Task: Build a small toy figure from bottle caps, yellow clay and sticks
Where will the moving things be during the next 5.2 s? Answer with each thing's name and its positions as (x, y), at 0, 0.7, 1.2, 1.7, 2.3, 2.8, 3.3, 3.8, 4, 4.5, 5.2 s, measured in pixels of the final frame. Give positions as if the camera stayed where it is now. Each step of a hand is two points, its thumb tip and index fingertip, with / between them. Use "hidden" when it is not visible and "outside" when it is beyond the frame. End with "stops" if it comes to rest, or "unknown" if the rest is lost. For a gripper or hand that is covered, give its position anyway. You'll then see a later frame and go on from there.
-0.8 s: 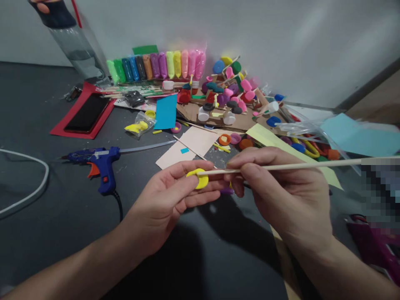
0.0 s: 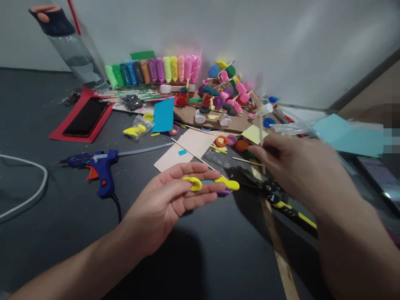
yellow clay piece: (193, 183) (203, 190) (208, 190) (210, 199) (206, 202) (204, 196) (205, 190) (205, 192) (206, 193) (204, 193) (203, 192)
long wooden skewer: (262, 137) (220, 158) stops
left hand: (202, 177)/(209, 169) (213, 185)/(219, 177) (208, 189)/(221, 170) (196, 164)/(230, 165) (205, 170)/(230, 170) (201, 171)/(223, 178) (200, 174)/(223, 171) (195, 165)/(233, 167) (202, 169)/(237, 170) (199, 169)/(238, 173) (204, 181)/(229, 177)
right hand: (250, 147)/(261, 159) (218, 180)/(221, 185) (216, 185)/(212, 187) (214, 190)/(204, 195) (211, 196)/(204, 199) (208, 191)/(202, 186) (215, 189)/(203, 174) (215, 196)/(207, 195) (214, 199)/(207, 198) (215, 203)/(206, 198) (209, 198)/(202, 195)

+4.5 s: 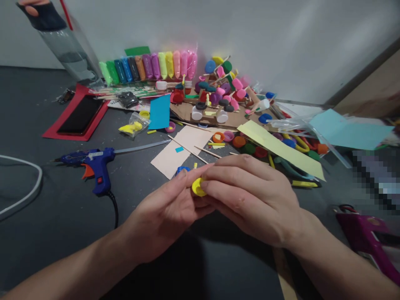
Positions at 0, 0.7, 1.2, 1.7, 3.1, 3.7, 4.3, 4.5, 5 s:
left hand: (193, 163)/(232, 166) (198, 175)/(223, 171) (206, 177)/(219, 163) (209, 180)/(215, 182) (206, 180)/(208, 182) (211, 181)/(207, 185) (211, 180)/(204, 178) (208, 180)/(204, 179) (204, 177)/(201, 179)
right hand: (210, 197)/(201, 193) (204, 192)/(198, 190) (202, 189)/(204, 181) (205, 187)/(201, 174) (202, 212)/(193, 172) (202, 198)/(195, 173) (206, 198)/(194, 169) (203, 206)/(193, 167) (188, 218)/(188, 162)

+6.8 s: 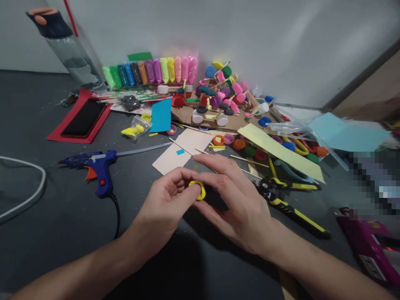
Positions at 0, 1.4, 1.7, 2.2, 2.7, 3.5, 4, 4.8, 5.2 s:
left hand: (204, 184)/(205, 183) (203, 182)/(208, 183) (204, 183)/(208, 182) (206, 186)/(210, 185) (212, 188)/(211, 186) (212, 180)/(201, 179) (209, 180)/(198, 178) (211, 183)/(205, 185) (207, 189)/(205, 188)
right hand: (196, 197)/(192, 174) (198, 193)/(194, 174) (196, 193)/(194, 173) (199, 191)/(195, 177) (199, 199)/(190, 177) (203, 206)/(196, 170) (198, 208)/(195, 172) (194, 199)/(192, 175) (193, 199)/(188, 179)

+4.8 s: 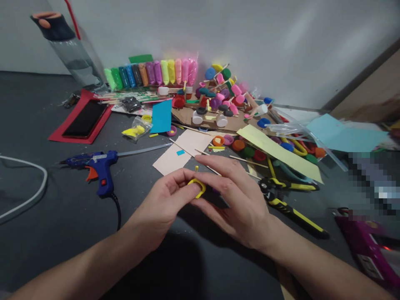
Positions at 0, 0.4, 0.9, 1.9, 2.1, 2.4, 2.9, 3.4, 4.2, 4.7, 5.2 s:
yellow clay piece: (198, 187) (196, 193) (200, 190) (198, 183) (198, 183) (196, 182) (194, 179) (195, 183) (197, 184) stops
left hand: (210, 183)/(205, 185) (206, 188)/(204, 188) (212, 185)/(211, 187) (209, 177)/(202, 178) (210, 178)/(205, 180) (207, 177)/(204, 181) (203, 175)/(199, 180) (205, 176)/(199, 187) (208, 177)/(201, 190) (207, 180)/(203, 191) (207, 181)/(201, 194)
right hand: (194, 199)/(192, 175) (194, 198)/(188, 179) (196, 199)/(190, 176) (201, 193)/(199, 172) (201, 192)/(197, 170) (197, 201)/(194, 167) (186, 209)/(189, 165) (193, 205)/(190, 167) (197, 198)/(190, 170) (202, 195)/(191, 171) (205, 195)/(191, 168)

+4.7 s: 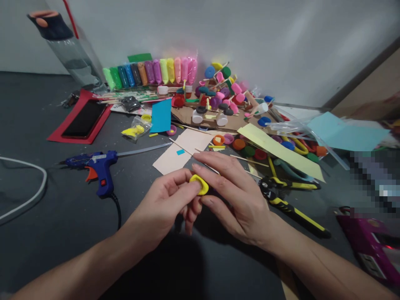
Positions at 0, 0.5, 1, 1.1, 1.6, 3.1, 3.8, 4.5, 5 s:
yellow clay piece: (200, 184) (200, 184) (197, 184) (197, 184) (197, 182) (202, 187) (195, 180) (193, 179) (196, 185)
left hand: (208, 179)/(203, 191) (208, 181)/(201, 194) (208, 182)/(207, 194) (208, 181)/(210, 192) (204, 178)/(205, 186) (213, 184)/(205, 181) (202, 174)/(201, 174) (201, 174)/(198, 173) (207, 180)/(204, 180)
right hand: (203, 194)/(191, 170) (205, 195)/(191, 168) (207, 194)/(191, 172) (207, 194)/(191, 172) (205, 207)/(192, 165) (201, 193)/(193, 178) (202, 194)/(194, 169) (194, 200)/(190, 170) (196, 195)/(193, 171)

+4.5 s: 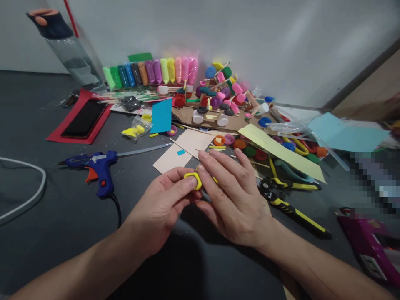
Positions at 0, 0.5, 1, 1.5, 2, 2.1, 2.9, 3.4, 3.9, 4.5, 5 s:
yellow clay piece: (194, 180) (198, 186) (197, 185) (200, 190) (200, 191) (200, 192) (202, 191) (203, 196) (208, 189) (208, 189) (209, 186)
left hand: (202, 175)/(200, 174) (209, 181)/(206, 181) (205, 181)/(203, 184) (211, 185)/(211, 186) (213, 186)/(212, 188) (212, 186)/(212, 188) (210, 188)/(215, 190) (208, 195)/(212, 199) (209, 185)/(213, 191) (211, 183)/(206, 193) (207, 180)/(213, 183)
right hand: (195, 201)/(192, 171) (197, 196)/(195, 172) (200, 197)/(192, 172) (198, 196)/(194, 176) (199, 196)/(194, 178) (198, 197)/(193, 179) (197, 203)/(191, 180) (203, 199)/(194, 186) (202, 197)/(196, 181) (204, 200)/(195, 177) (216, 182)/(210, 181)

